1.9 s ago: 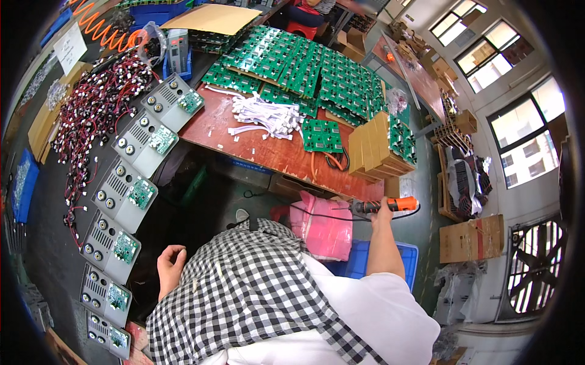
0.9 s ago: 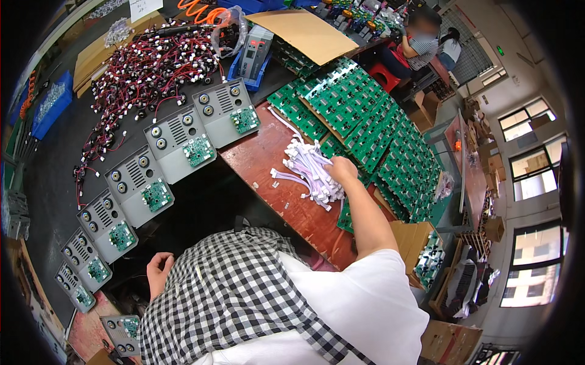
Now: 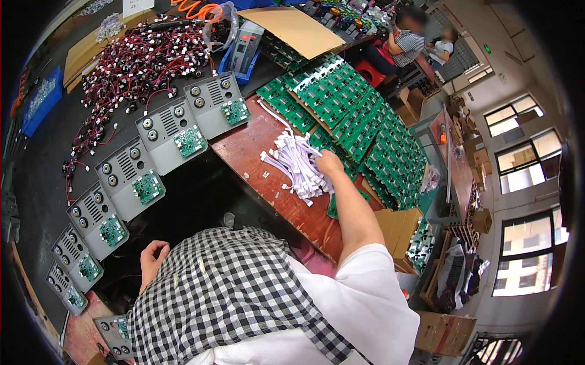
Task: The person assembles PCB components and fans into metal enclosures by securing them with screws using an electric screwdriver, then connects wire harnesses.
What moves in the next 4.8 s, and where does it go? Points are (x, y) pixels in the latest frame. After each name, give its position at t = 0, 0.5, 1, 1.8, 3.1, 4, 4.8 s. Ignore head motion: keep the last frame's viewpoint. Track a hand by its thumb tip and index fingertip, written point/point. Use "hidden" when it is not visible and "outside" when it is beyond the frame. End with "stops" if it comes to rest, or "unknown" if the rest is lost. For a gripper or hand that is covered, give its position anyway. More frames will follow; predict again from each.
bunch of white ribbon cables: (311, 153) (329, 143) (353, 138) (270, 111) (135, 190) (132, 186) (135, 194)
left hand: (167, 248)/(167, 248) (167, 244)/(167, 244) (163, 218)/(167, 219) (281, 116)/(281, 121) (140, 178)/(147, 165) (119, 175)/(131, 165) (117, 183)/(126, 172)
right hand: (318, 160)/(319, 157) (336, 150)/(340, 150) (351, 136)/(346, 137) (273, 122)/(271, 110) (173, 190)/(171, 183) (247, 111)/(252, 107) (254, 116)/(256, 106)

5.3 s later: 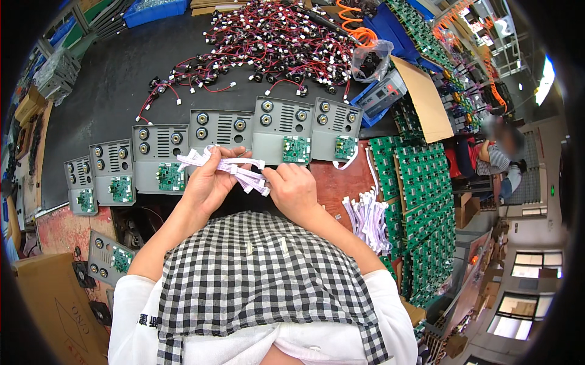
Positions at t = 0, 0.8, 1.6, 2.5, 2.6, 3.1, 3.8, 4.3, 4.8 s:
bunch of white ribbon cables: (225, 166) (227, 179) (216, 171) (212, 198) (210, 199) (186, 196) (203, 181) (204, 181) (163, 195)
left hand: (215, 146)/(229, 150) (228, 165)/(239, 172) (207, 153)/(223, 152) (221, 185)/(232, 184) (223, 192)/(232, 191) (191, 190)/(207, 189) (202, 172)/(218, 168) (204, 169)/(221, 167) (148, 178)/(165, 178)
right hand: (272, 181)/(269, 173) (312, 150)/(318, 152) (308, 154)/(312, 152) (250, 197)/(252, 190) (250, 190)/(253, 187) (257, 163)/(263, 165) (256, 165)/(261, 164) (252, 165)/(260, 162) (234, 191)/(234, 185)

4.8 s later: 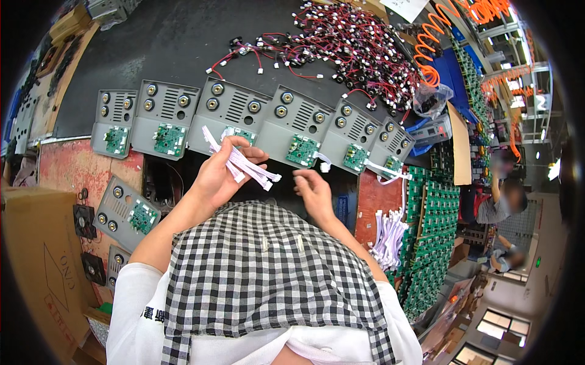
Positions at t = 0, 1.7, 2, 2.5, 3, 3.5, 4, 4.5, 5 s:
bunch of white ribbon cables: (239, 162) (199, 158) (198, 157) (199, 156) (196, 158) (166, 180) (166, 190) (162, 164) (163, 160)
left hand: (226, 138)/(249, 145) (203, 150)/(222, 149) (201, 149)/(222, 149) (201, 147)/(222, 148) (197, 150)/(216, 150) (172, 175)/(189, 164) (183, 183)/(186, 177) (163, 146)/(172, 149) (164, 145)/(173, 145)
right hand: (298, 178)/(298, 172) (260, 149)/(270, 151) (261, 147)/(271, 147) (260, 148)/(265, 150) (258, 145)/(268, 143) (199, 201)/(198, 188) (196, 149)/(197, 144) (190, 137)/(195, 137) (197, 136)/(203, 131)

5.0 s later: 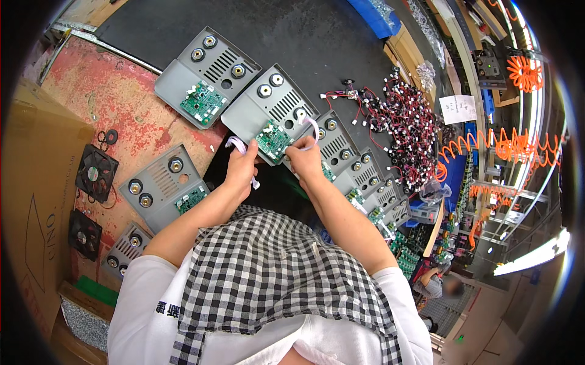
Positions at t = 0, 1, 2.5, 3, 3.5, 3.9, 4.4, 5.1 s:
bunch of white ribbon cables: (241, 153) (248, 154) (163, 110) (170, 105) (169, 100) stops
left hand: (254, 140)/(258, 144) (261, 138)/(266, 139) (170, 99)/(184, 92) (180, 96)/(195, 90) stops
right hand: (287, 150)/(294, 148) (289, 139)/(293, 144) (226, 108)/(234, 111) (226, 102)/(234, 103) (225, 95)/(232, 94) (229, 101)/(237, 101) stops

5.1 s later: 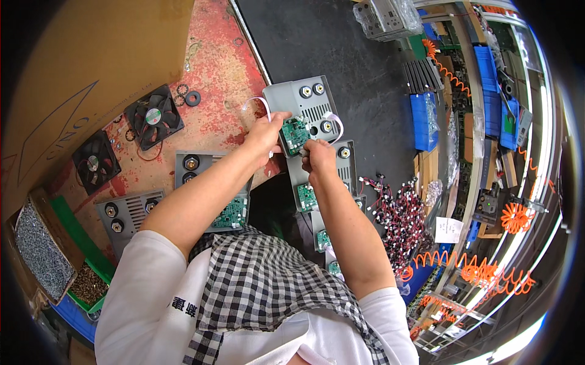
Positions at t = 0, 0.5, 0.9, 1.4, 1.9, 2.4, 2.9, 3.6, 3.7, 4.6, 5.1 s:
bunch of white ribbon cables: (266, 110) (261, 110) (233, 105) (227, 126) (220, 152) (221, 252) (194, 221) (199, 218) (200, 217) (205, 235) (215, 237)
single white ribbon cable: hidden hidden hidden hidden (329, 330) (344, 326) (331, 307) (253, 235) (248, 232) (221, 247) (221, 247)
grey metal panel with circuit board: (302, 113) (301, 108) (293, 105) (300, 110) stops
left hand: (279, 114)/(290, 116) (278, 109)/(287, 108) (260, 94)/(264, 91) (264, 91)/(265, 91) (246, 145)/(246, 141) (239, 253)/(239, 249) (208, 216)/(219, 209) (211, 217)/(225, 213) (212, 217)/(226, 213) (221, 243)/(229, 233) (186, 270)/(177, 253)
right hand: (305, 144)/(313, 147) (300, 139)/(292, 141) (283, 132)/(284, 134) (351, 273)/(353, 270) (322, 325)/(319, 326) (326, 328)/(326, 330) (332, 274)/(335, 268) (249, 200)/(257, 201) (249, 200)/(258, 201) (227, 260)/(226, 253) (196, 243)/(199, 240)

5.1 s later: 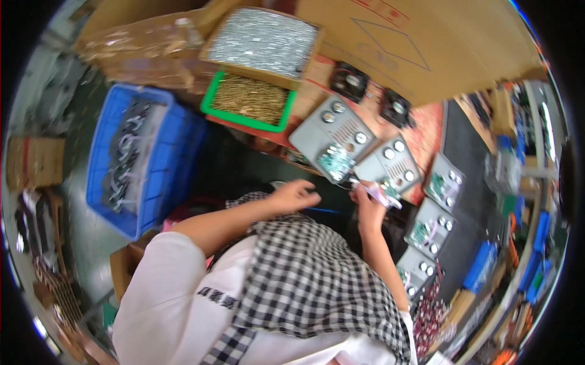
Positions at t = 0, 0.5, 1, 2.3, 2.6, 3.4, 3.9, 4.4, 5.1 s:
bunch of white ribbon cables: (377, 193) (355, 177) (358, 187) (383, 222) (342, 212) hidden hidden hidden hidden
grey metal panel with circuit board: (333, 138) (334, 138) (346, 135) (356, 179) (311, 146) (328, 141) (320, 138) (330, 131) (330, 131)
grey metal panel with circuit board: (388, 168) (388, 168) (388, 168) (388, 168) (389, 172) (405, 181) (375, 164) (382, 165) (384, 162)
grey metal panel with circuit board: (444, 182) (444, 182) (444, 182) (444, 182) (444, 182) (444, 182) (444, 182) (454, 183) (407, 186)
left hand: (318, 197)/(313, 185) (323, 156)/(326, 157) (331, 161)/(333, 156) (346, 222)/(348, 199) (304, 131)/(305, 89) (348, 156)/(349, 147) (316, 167)/(317, 164) (357, 183)/(369, 170) (377, 191)/(383, 184)
right hand: (359, 186)/(359, 187) (350, 172)/(354, 180) (359, 175)/(365, 179) (364, 214)/(371, 219) (349, 210)/(365, 192) (424, 196)/(418, 187) (395, 180)/(408, 175) (444, 188)/(455, 183) (425, 217)/(420, 211)

